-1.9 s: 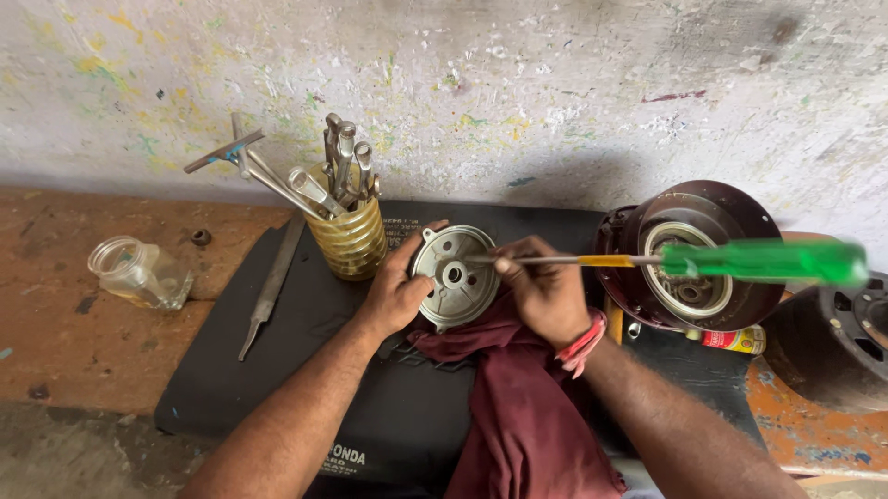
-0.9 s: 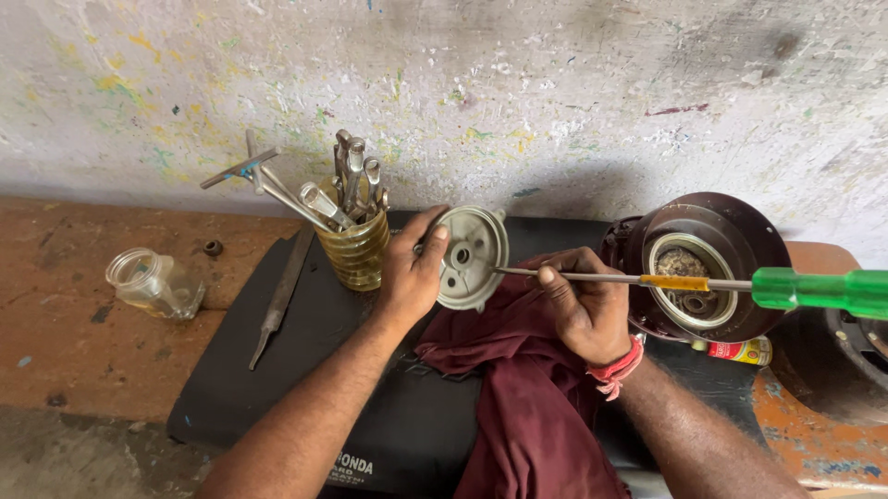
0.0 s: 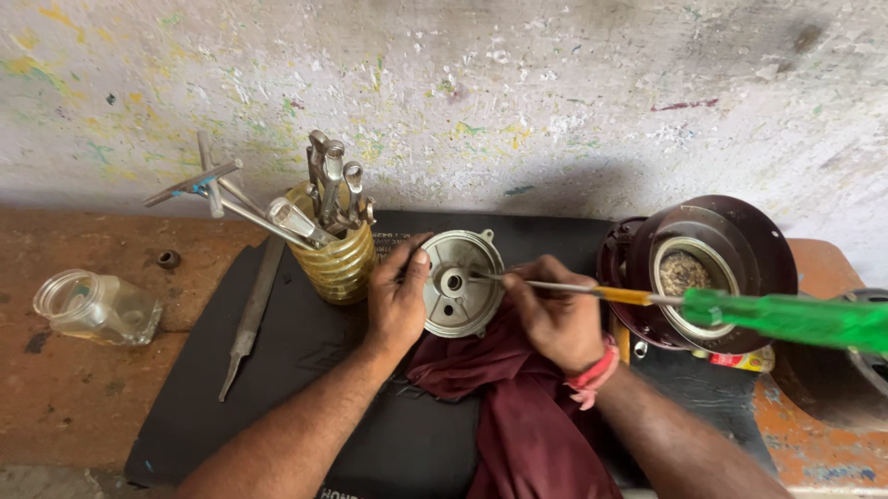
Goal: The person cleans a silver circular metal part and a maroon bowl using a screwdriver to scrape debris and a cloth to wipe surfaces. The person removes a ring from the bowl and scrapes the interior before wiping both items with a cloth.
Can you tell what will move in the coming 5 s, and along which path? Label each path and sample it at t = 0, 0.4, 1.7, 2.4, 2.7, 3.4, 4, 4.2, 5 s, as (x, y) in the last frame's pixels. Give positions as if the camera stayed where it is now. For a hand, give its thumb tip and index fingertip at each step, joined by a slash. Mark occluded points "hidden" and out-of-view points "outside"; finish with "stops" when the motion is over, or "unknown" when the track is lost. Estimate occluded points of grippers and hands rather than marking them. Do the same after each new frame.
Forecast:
green-handled screwdriver: (645, 298) (665, 304) (642, 332) (643, 337) (621, 353) (634, 343) (657, 361) (641, 346) (661, 272)
left hand: (424, 252)/(432, 238) (427, 254)/(432, 236) (427, 255)/(431, 235) (430, 256)/(432, 236) (431, 255)/(435, 236) (432, 256)/(433, 234) (431, 257)/(438, 238) (435, 262)/(437, 232) (432, 271)/(442, 247)
right hand: (514, 278)/(518, 282) (522, 271)/(527, 279) (506, 287)/(511, 289) (511, 293)/(516, 293) (502, 295)/(507, 293) (506, 292)/(512, 292) (523, 281)/(532, 281) (519, 278)/(527, 276) (529, 275)/(541, 281)

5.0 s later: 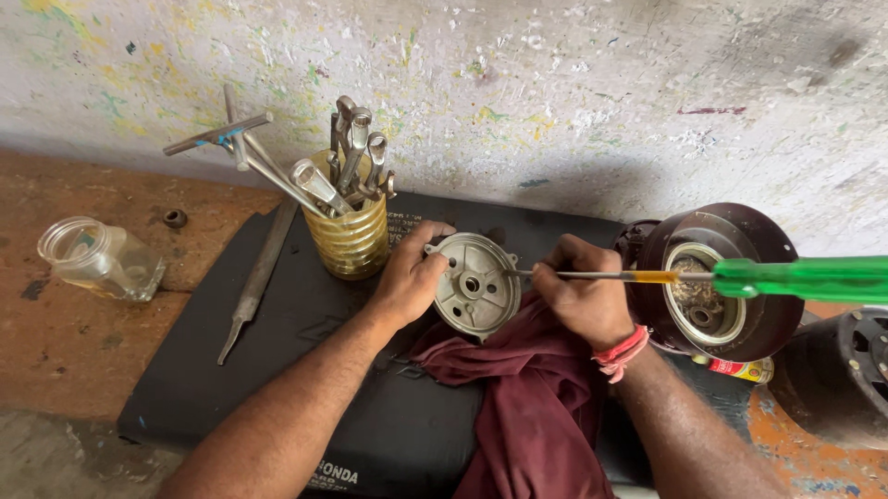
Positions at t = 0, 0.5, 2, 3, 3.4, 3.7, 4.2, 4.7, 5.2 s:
green-handled screwdriver: (669, 276) (669, 247) (621, 233) (616, 240) (629, 245) (621, 233) (623, 259) (627, 258) (647, 253)
right hand: (538, 269)/(549, 276) (529, 264)/(542, 271) (494, 271)/(511, 278) (500, 284)/(509, 280) (498, 287)/(510, 287) (503, 288)/(513, 289) (505, 291)/(511, 289) (507, 291)/(512, 290) (510, 290)/(523, 291)

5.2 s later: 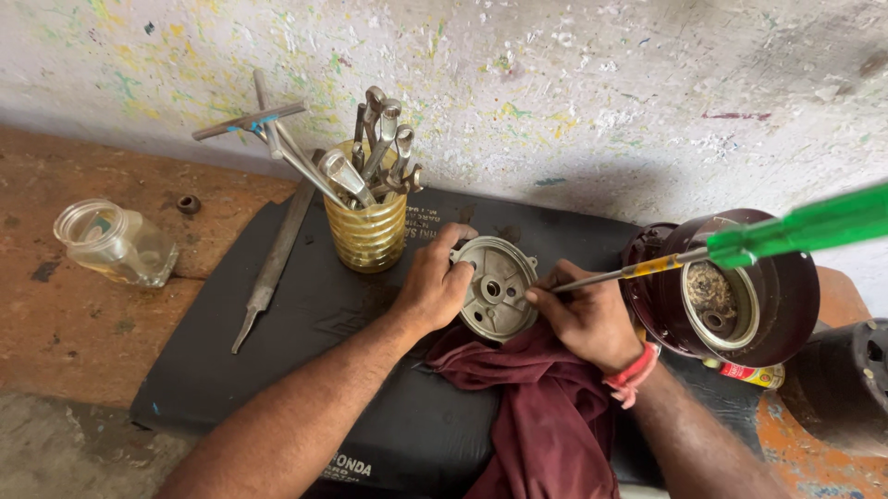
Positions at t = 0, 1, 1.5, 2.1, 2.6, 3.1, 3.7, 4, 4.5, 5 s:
green-handled screwdriver: (670, 262) (644, 234) (661, 233) (668, 252) (659, 250) (670, 236) (662, 242) (663, 238) (656, 219) (648, 255)
right hand: (528, 294)/(541, 295) (527, 278)/(546, 281) (530, 281)/(542, 281) (524, 283)/(536, 282) (524, 288)/(529, 286) (531, 284)/(540, 285) (521, 283)/(525, 281) (522, 283)/(528, 283) (533, 274)/(540, 277) (522, 282)/(533, 284)

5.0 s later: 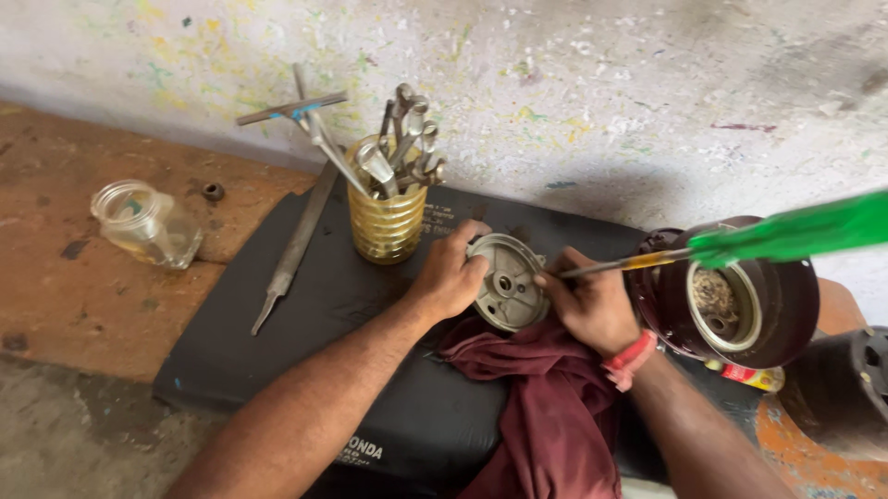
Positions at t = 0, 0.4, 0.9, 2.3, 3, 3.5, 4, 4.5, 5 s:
silver circular metal cover: (506, 283) (507, 283) (504, 282) (508, 283) (509, 285) (506, 283) (526, 246) (498, 258) (476, 276)
green-handled screwdriver: (663, 258) (678, 239) (683, 227) (681, 246) (694, 241) (685, 228) (779, 269) (713, 274) (754, 316)
left hand: (482, 254)/(487, 230) (481, 255)/(488, 230) (481, 256)/(489, 233) (481, 256)/(487, 230) (483, 256)/(489, 231) (483, 259)/(489, 233) (491, 275)/(516, 227) (467, 263)/(454, 251) (466, 308)/(414, 259)
right hand: (538, 279)/(548, 282) (538, 280)/(554, 287) (551, 275)/(560, 281) (539, 282)/(550, 283) (541, 279)/(552, 284) (547, 268)/(561, 275) (606, 268)/(607, 264) (592, 265)/(590, 284) (615, 271)/(594, 284)

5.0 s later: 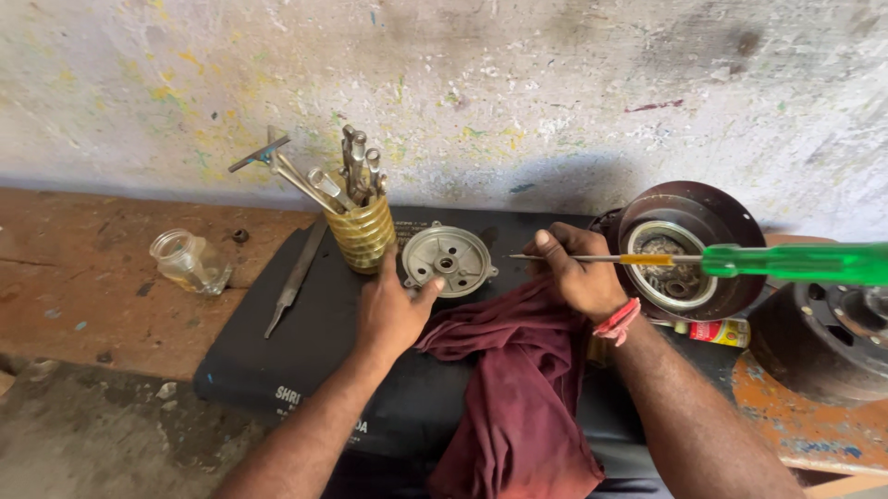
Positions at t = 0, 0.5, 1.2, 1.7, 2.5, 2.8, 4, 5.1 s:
silver circular metal cover: (447, 262) (450, 260) (466, 259) (465, 258) (469, 259) stops
green-handled screwdriver: (666, 259) (553, 135) (445, 199) (457, 190) (457, 185) (470, 177) (468, 169) (435, 195)
left hand: (435, 285)/(394, 252) (492, 255)/(484, 253) (487, 245)/(479, 242) (498, 253)/(484, 249) (488, 245)/(475, 239) (488, 246)/(475, 241) (491, 252)/(483, 239) (483, 247)/(472, 241)
right hand: (540, 237)/(534, 253) (512, 223)/(510, 220) (503, 266)/(502, 252) (502, 268)/(502, 257) stops

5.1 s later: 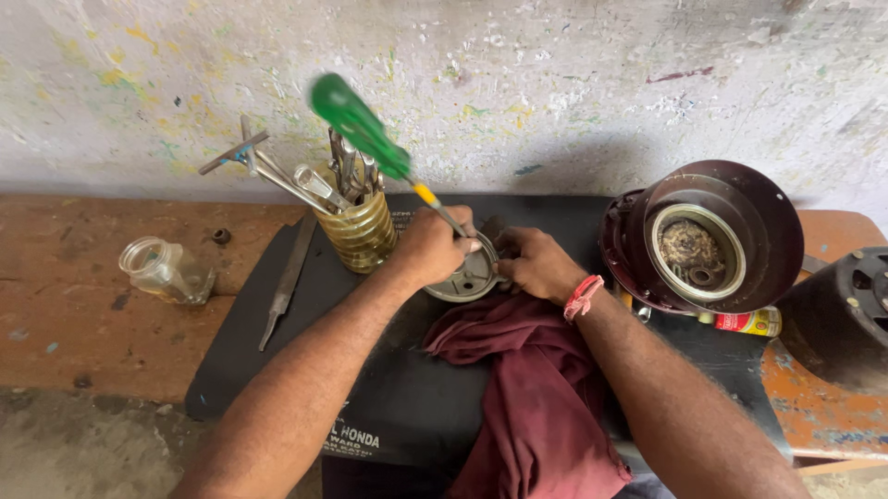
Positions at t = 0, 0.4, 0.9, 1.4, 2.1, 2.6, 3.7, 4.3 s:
green-handled screwdriver: (422, 191) (445, 193) (454, 201) (435, 149) (438, 142) (428, 181) (441, 184) (441, 139)

